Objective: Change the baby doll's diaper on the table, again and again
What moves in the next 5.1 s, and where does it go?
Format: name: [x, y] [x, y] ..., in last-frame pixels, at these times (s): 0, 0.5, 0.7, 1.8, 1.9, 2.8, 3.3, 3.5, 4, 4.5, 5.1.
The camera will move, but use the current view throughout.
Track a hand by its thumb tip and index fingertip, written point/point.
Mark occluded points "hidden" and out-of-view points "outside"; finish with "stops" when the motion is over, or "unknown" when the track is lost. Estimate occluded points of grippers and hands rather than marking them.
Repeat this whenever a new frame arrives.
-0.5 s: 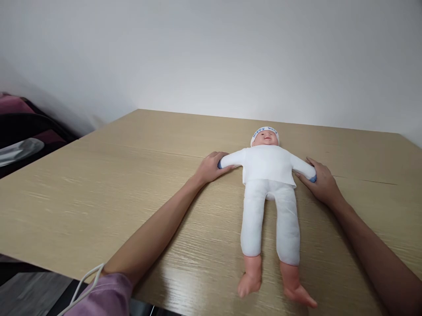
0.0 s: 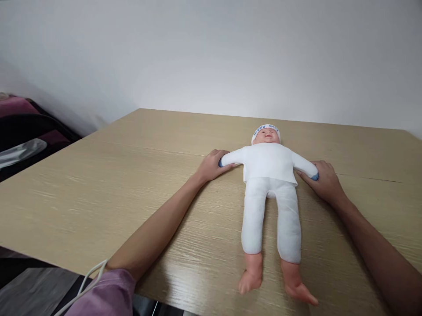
right hand: [300, 171]/[304, 169] [299, 172]/[305, 168] [300, 174]/[308, 163] outside outside outside outside outside/[267, 302] outside/[259, 290] outside/[260, 285] outside/[256, 285]

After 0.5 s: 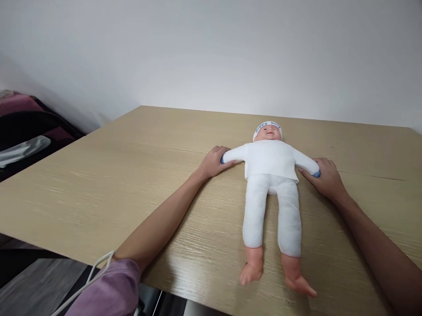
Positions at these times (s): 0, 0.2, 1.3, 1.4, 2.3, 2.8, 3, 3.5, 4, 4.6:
white disposable diaper: outside outside outside outside outside outside outside [265, 294] [265, 291] [267, 295]
right hand: [300, 169]/[306, 166] [300, 171]/[309, 161] outside outside outside outside outside/[266, 292] outside/[259, 281] [261, 314]/[260, 277] [260, 315]/[256, 277]

